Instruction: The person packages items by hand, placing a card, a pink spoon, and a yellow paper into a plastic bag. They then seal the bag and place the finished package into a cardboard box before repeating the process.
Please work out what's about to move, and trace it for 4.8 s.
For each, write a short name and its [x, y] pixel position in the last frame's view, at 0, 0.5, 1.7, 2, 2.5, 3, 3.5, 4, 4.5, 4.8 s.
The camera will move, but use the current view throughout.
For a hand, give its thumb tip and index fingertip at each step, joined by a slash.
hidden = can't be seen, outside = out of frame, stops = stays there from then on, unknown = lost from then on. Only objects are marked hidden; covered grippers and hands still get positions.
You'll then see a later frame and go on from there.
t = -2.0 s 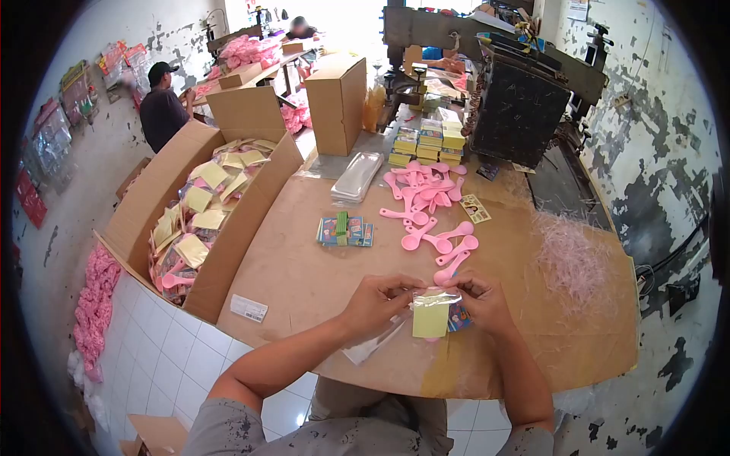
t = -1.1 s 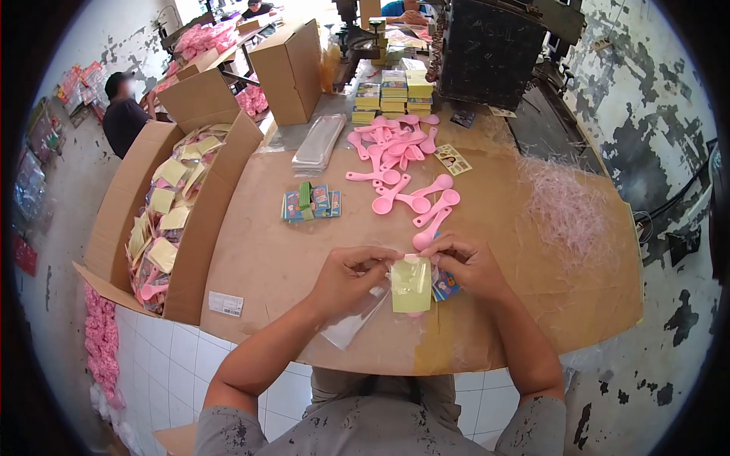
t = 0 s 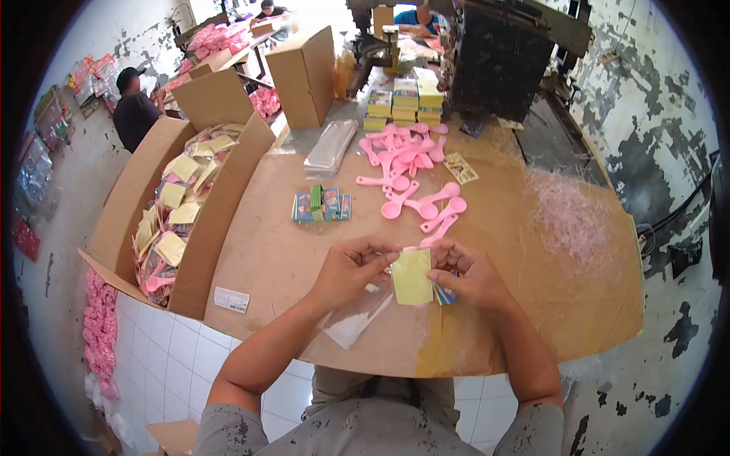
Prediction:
clear plastic bag: [357, 317] [357, 317] [372, 291] [373, 291] [366, 286] [363, 299] [360, 302] [366, 299] [364, 300] [361, 296]
blue picture card with yellow back: [445, 292] [445, 292] [461, 270] [458, 266] [433, 251] [433, 252] [427, 271] [408, 269] [385, 287] [380, 279]
left hand: [392, 255]/[397, 246] [401, 273]/[404, 266] [377, 272]/[370, 259] [373, 265]/[369, 258] [386, 249]/[386, 229] [395, 270]/[397, 234] [396, 277]/[400, 226] [398, 282]/[407, 242] [398, 275]/[407, 248] [394, 263]/[401, 241]
right hand: [431, 276]/[426, 251] [439, 267]/[435, 244] [469, 256]/[474, 245] [474, 251]/[475, 244] [447, 254]/[445, 230] [450, 253]/[458, 224] [444, 267]/[443, 242] [424, 272]/[420, 255] [442, 239]/[435, 233] [450, 224]/[444, 220]

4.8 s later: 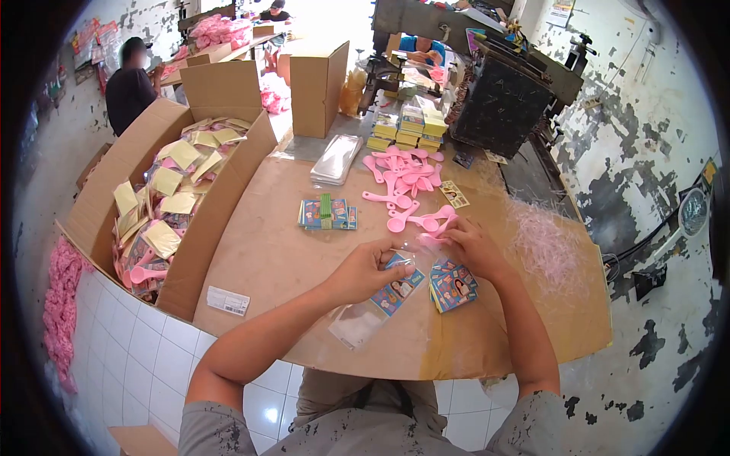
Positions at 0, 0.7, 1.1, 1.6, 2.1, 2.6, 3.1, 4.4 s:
clear plastic bag: [381, 300] [384, 306] [381, 313] [419, 299] [413, 304] [407, 312] [413, 298] [423, 292]
blue picture card with yellow back: [396, 286] [396, 295] [390, 309] [417, 310] [412, 310] [406, 317] [413, 301] [423, 294]
pink plastic spoon: [432, 241] [438, 278] [418, 288] [424, 313] hidden hidden hidden hidden
left hand: [411, 272]/[415, 252] [412, 282]/[419, 262] [419, 284]/[425, 268] [422, 281]/[431, 254] [416, 285]/[426, 252] [417, 293]/[425, 261] [416, 273]/[422, 262] [409, 271]/[420, 270]
right hand: [452, 242]/[447, 238] [464, 270]/[455, 266] [442, 277]/[427, 249] [444, 279]/[436, 274] [441, 259]/[442, 243] [455, 242]/[460, 235] [569, 257]/[570, 239] [451, 276]/[443, 270]

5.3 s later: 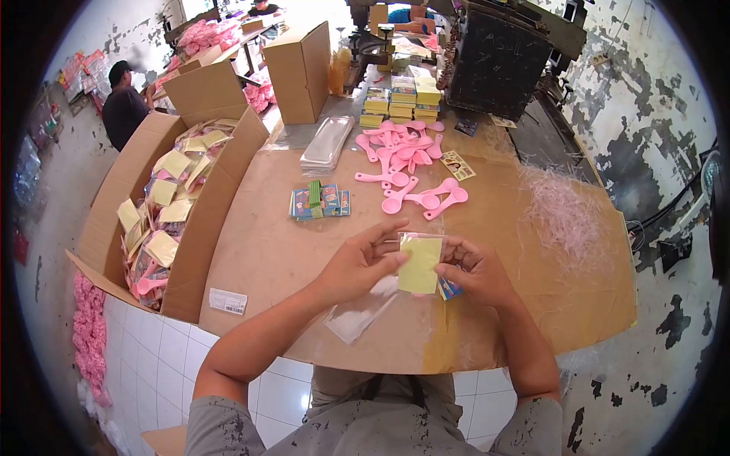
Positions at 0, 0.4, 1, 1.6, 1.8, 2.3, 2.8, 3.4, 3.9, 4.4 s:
clear plastic bag: [419, 263] [223, 123] hidden hidden hidden hidden hidden hidden hidden hidden
blue picture card with yellow back: [419, 264] [223, 123] hidden hidden hidden hidden hidden hidden hidden hidden
clear plastic bag: [360, 312] [360, 312] [370, 292] [372, 296] [371, 293] [374, 296] stops
blue picture card with yellow back: [451, 285] [451, 285] [462, 266] [445, 255] [432, 263] [440, 254] [438, 255] [441, 255] [433, 267] [389, 286]
left hand: [405, 242]/[412, 228] [285, 165]/[287, 154] [384, 274]/[376, 261] [388, 265]/[390, 256] [389, 251]/[391, 244] [398, 269]/[402, 265] [399, 272]/[403, 268] [404, 275]/[406, 272] [406, 272]/[409, 257] [406, 282]/[413, 251]
right hand: [438, 271]/[432, 247] [456, 248]/[453, 231] [466, 261]/[468, 244] [447, 258]/[448, 247] [441, 263]/[437, 256] [452, 258]/[449, 236] [452, 253]/[458, 230] [453, 253]/[461, 232] [446, 265]/[446, 241] [422, 267]/[421, 261]

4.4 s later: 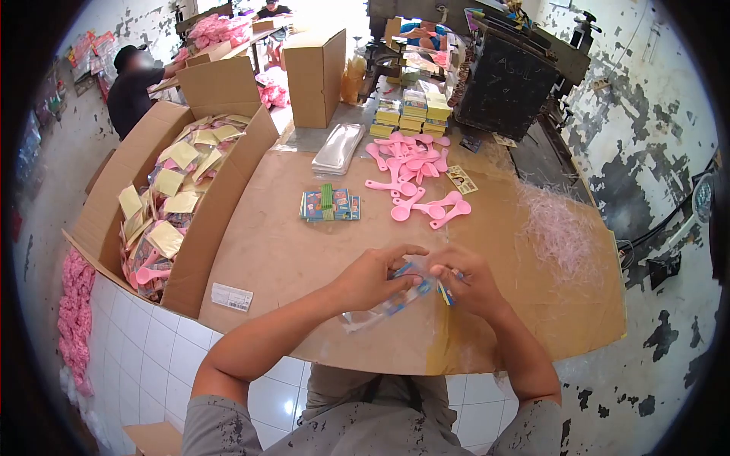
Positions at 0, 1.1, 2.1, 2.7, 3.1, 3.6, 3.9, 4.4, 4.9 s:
clear plastic bag: [388, 299] [389, 292] [393, 301] [421, 293] [409, 300] [406, 307] [403, 312] [411, 296] [412, 286]
blue picture card with yellow back: [406, 285] [404, 282] [399, 303] [422, 300] [408, 306] [405, 313] [401, 316] [411, 300] [413, 289]
pink plastic spoon: [452, 214] [453, 219] [401, 300] [424, 281] hidden hidden hidden hidden hidden
left hand: [416, 284]/[423, 256] [414, 272]/[420, 252] [422, 275]/[432, 268] [425, 284]/[438, 261] [415, 275]/[423, 247] [416, 284]/[429, 257] [416, 290]/[428, 266] [414, 265]/[424, 247] [410, 254]/[415, 231]
right hand: [432, 270]/[431, 265] [459, 235]/[455, 211] [440, 268]/[434, 259] [442, 262]/[442, 248] [432, 258]/[432, 244] [441, 267]/[443, 253] [432, 269]/[437, 259] [560, 242]/[558, 220] [503, 256]/[503, 234]

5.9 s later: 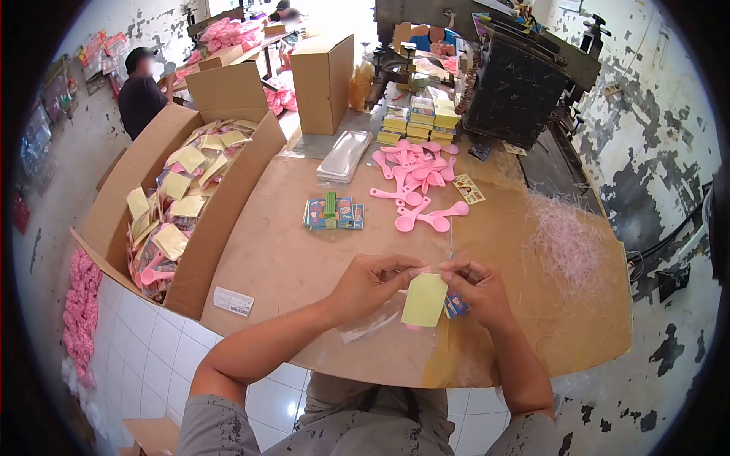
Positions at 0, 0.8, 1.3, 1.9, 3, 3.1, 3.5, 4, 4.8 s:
clear plastic bag: [424, 298] [426, 299] [424, 285] [257, 142] hidden hidden hidden hidden hidden
blue picture card with yellow back: [424, 300] [426, 301] [424, 285] [255, 142] hidden hidden hidden hidden hidden
clear plastic bag: [371, 323] [371, 323] [371, 323] [371, 323] [389, 303] [392, 301] [403, 305] [387, 310] [367, 303]
blue picture card with yellow back: [456, 300] [456, 300] [456, 300] [456, 300] [470, 287] [466, 280] [460, 265] [439, 279] [389, 288]
left hand: [414, 275]/[419, 267] [413, 274]/[421, 269] [409, 269]/[414, 256] [252, 168]/[276, 152] [398, 277]/[401, 255] [402, 279]/[408, 254] [412, 283]/[413, 251] [414, 287]/[419, 257] [410, 277]/[414, 252]
right hand: [445, 277]/[441, 272] [449, 279]/[439, 273] [438, 288]/[434, 260] [456, 269]/[451, 251] [474, 271]/[473, 260] [473, 270]/[473, 262] [467, 258]/[465, 248] [453, 270]/[457, 247] [434, 228]/[433, 222]

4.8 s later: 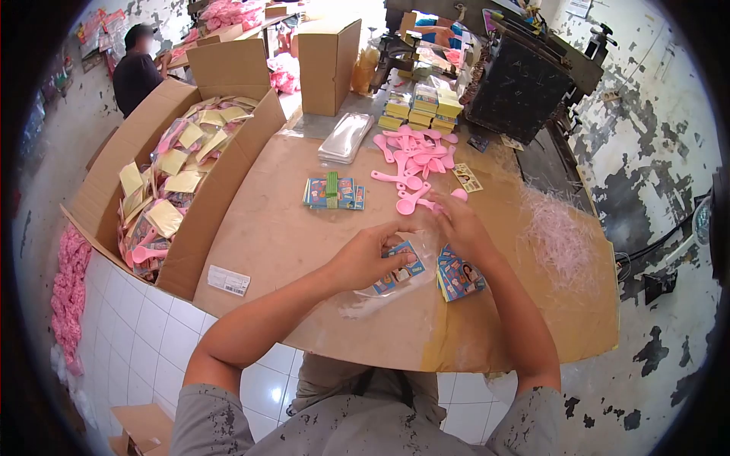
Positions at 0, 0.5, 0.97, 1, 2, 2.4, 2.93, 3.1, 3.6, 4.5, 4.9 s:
clear plastic bag: [390, 277] [383, 271] [401, 274] [403, 273] [408, 271] [401, 279] [399, 279] [394, 286] [436, 280] [403, 285] [425, 278]
blue picture card with yellow back: [397, 267] [399, 262] [408, 269] [408, 269] [405, 271] [402, 277] [402, 276] [398, 285] [401, 288] [405, 295] [414, 285]
pink plastic spoon: [430, 204] [445, 227] [449, 235] [451, 235] [463, 229] [445, 245] [399, 283] [398, 290] [429, 273] [422, 267] [419, 255]
left hand: [413, 259]/[416, 234] [413, 258]/[420, 233] [418, 266]/[424, 239] [418, 266]/[424, 238] [417, 268]/[422, 240] [416, 270]/[421, 253] [420, 262]/[429, 251] [421, 271]/[432, 259] [427, 284]/[444, 251] [416, 266]/[429, 236] [417, 250]/[424, 233]
right hand: [436, 212]/[435, 206] [446, 228]/[446, 197] [452, 237]/[466, 203] [450, 238]/[463, 204] [471, 223]/[484, 196] [456, 237]/[465, 208] [446, 249]/[439, 237] [444, 260]/[439, 254] [457, 257]/[454, 241] [518, 260]/[521, 260] [574, 256]/[581, 228]

